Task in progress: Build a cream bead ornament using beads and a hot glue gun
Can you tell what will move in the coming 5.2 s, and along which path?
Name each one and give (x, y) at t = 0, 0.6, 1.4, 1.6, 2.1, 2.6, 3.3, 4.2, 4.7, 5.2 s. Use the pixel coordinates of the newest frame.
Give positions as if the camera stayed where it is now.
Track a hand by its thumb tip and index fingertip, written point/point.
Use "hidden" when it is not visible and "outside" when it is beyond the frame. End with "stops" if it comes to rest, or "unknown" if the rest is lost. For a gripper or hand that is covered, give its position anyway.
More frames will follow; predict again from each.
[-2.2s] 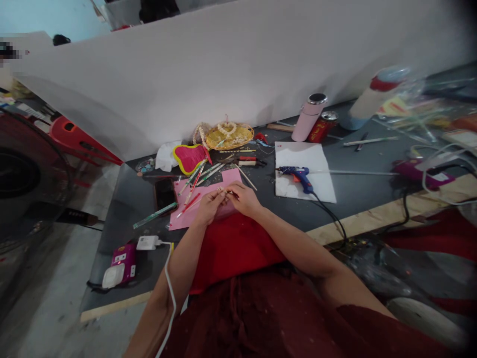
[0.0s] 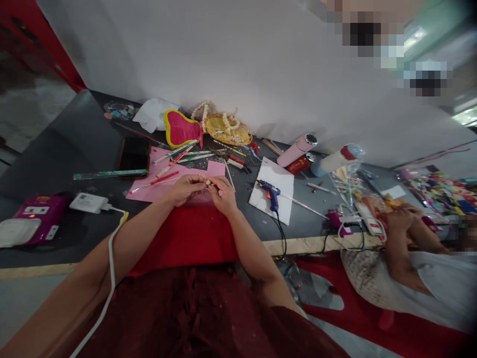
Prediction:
right hand: (211, 186)/(206, 178) (211, 185)/(207, 181) (215, 182)/(213, 175) (210, 183)/(208, 179) (211, 182)/(209, 188) (237, 175)/(233, 186) (212, 184)/(207, 179) (208, 186)/(204, 179) (211, 186)/(205, 180) (210, 186)/(207, 182)

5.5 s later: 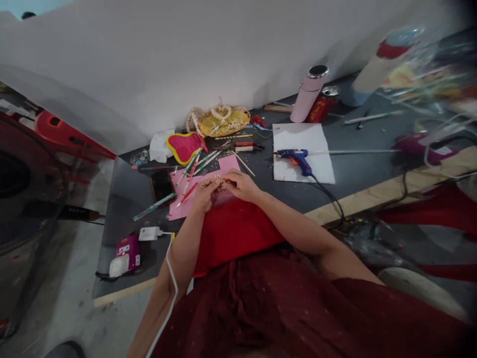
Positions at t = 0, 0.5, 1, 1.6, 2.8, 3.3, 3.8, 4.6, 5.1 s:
left hand: (220, 182)/(222, 183) (222, 183)/(223, 183) (222, 183)/(223, 184) (222, 184)/(224, 186) (222, 183)/(225, 184) (218, 181)/(221, 180) (222, 185)/(220, 173) (222, 184)/(220, 178) (222, 184)/(222, 182)

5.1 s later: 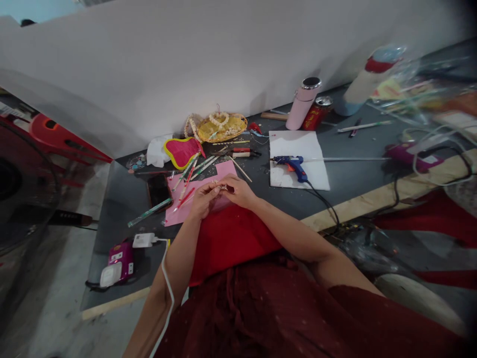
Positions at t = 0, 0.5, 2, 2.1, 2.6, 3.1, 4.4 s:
right hand: (222, 191)/(216, 185) (224, 189)/(218, 188) (224, 187)/(221, 187) (226, 186)/(223, 187) stops

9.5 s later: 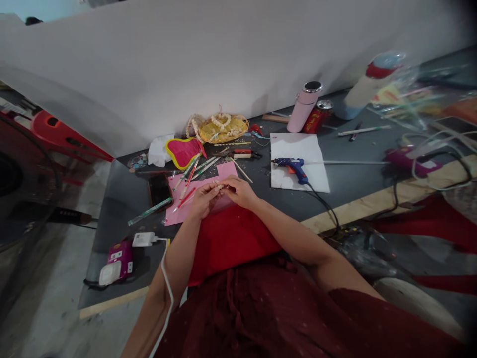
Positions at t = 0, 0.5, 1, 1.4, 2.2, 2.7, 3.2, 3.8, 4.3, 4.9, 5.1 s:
small cream bead ornament: (221, 186) (221, 186) (220, 185) (219, 185) (219, 188) (221, 188) (220, 189) (220, 144) (218, 130) hidden hidden
left hand: (219, 189)/(220, 187) (220, 190)/(221, 189) (219, 189)/(221, 187) (218, 189)/(220, 188) (218, 189)/(218, 191) (220, 192)/(223, 191) (217, 190)/(220, 193) (212, 186)/(213, 183) (210, 185)/(212, 182) (200, 183)/(201, 180) (198, 182)/(197, 179)
right hand: (222, 190)/(218, 186) (224, 190)/(219, 186) (224, 188)/(217, 183) (224, 189)/(217, 185) (223, 191)/(216, 187) (225, 190)/(216, 187) (223, 192)/(219, 188) (221, 147)/(219, 142) (220, 132)/(216, 126) (222, 175)/(213, 171) (231, 181)/(222, 178)

